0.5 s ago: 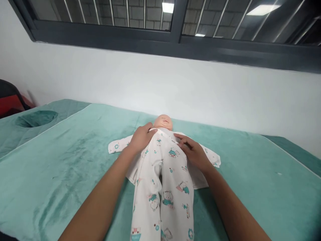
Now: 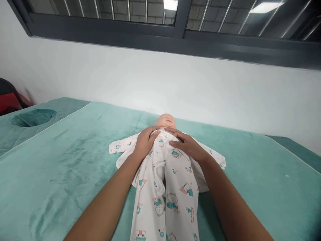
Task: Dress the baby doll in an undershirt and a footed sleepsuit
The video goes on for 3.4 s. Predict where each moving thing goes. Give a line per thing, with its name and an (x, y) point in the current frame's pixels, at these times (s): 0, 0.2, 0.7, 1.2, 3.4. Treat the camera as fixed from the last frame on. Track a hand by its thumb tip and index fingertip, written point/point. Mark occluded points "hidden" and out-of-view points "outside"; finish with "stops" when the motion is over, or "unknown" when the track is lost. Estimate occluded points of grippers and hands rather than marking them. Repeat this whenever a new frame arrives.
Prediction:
white printed baby pants: (166, 181) (166, 177) (166, 175) (166, 178) (171, 184)
left hand: (158, 131)/(160, 131) (158, 130)/(159, 133) (156, 128)/(153, 134) (152, 133)/(155, 132) (153, 159)/(161, 156)
right hand: (171, 142)/(173, 144) (178, 141)/(180, 147) (174, 130)/(176, 134) (181, 137)/(180, 135) (183, 158)/(177, 145)

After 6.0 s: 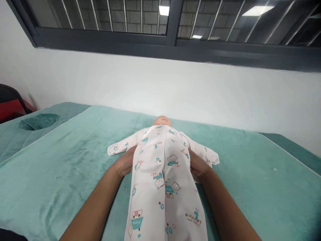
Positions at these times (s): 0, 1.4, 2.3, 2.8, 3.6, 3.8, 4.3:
left hand: (152, 154)/(154, 147) (153, 148)/(154, 143) (155, 150)/(153, 145) (152, 145)/(149, 152) (149, 144)/(152, 146) (150, 146)/(150, 147) (145, 142)/(147, 146)
right hand: (175, 154)/(169, 147) (171, 151)/(167, 147) (171, 150)/(168, 147) (169, 149)/(166, 146) (177, 138)/(176, 138) (176, 137)/(174, 136) (173, 132)/(176, 135)

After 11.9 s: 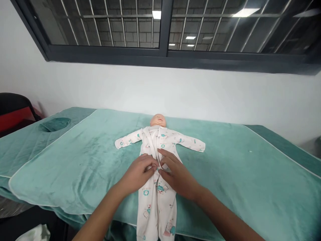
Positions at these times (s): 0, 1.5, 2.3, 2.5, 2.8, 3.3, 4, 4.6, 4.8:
left hand: (155, 164)/(159, 168) (159, 121)/(158, 126) (160, 122)/(160, 124) (160, 122)/(159, 124) (161, 122)/(159, 124) (160, 124)/(159, 122) (160, 124)/(158, 124) (156, 130)/(156, 132) (156, 135)/(156, 136)
right hand: (161, 168)/(161, 169) (163, 125)/(164, 128) (162, 124)/(161, 125) (161, 125)/(160, 125) (161, 126)/(160, 126) (158, 128)/(157, 125) (161, 128)/(160, 125) (158, 137)/(164, 136) (161, 139)/(163, 138)

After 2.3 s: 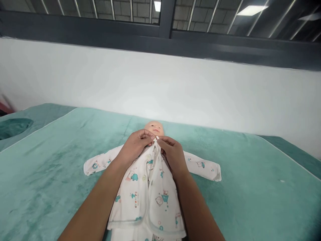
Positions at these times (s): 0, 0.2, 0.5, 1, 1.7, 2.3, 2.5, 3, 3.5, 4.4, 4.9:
left hand: (156, 137)/(155, 140) (156, 138)/(154, 140) (157, 138)/(154, 139) (155, 141)/(153, 137) (154, 140)/(153, 139) (148, 153)/(148, 153) (147, 163)/(147, 161) (149, 162)/(144, 163) (148, 158)/(146, 161) (151, 154)/(149, 157) (152, 153)/(150, 154)
right hand: (158, 140)/(156, 140) (156, 142)/(155, 141) (155, 144)/(155, 143) (151, 148)/(150, 140) (156, 146)/(155, 141) (150, 166)/(160, 166) (155, 170)/(158, 171) (157, 174)/(162, 176) (152, 159)/(154, 164) (151, 154)/(153, 161) (152, 154)/(155, 162)

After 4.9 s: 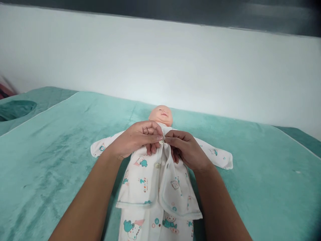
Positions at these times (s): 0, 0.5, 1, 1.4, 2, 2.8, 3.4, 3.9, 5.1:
left hand: (164, 136)/(161, 138) (163, 136)/(161, 137) (165, 138)/(161, 139) (164, 145)/(163, 139) (152, 146)/(159, 141) (160, 140)/(160, 138) (161, 145)/(157, 146) (154, 171)/(155, 170) (159, 168)/(158, 166)
right hand: (164, 138)/(167, 147) (164, 139)/(167, 147) (161, 149)/(164, 147) (159, 150)/(166, 143) (158, 151)/(168, 144) (161, 145)/(165, 141) (154, 152)/(168, 161) (167, 176)/(172, 184) (159, 178)/(165, 184)

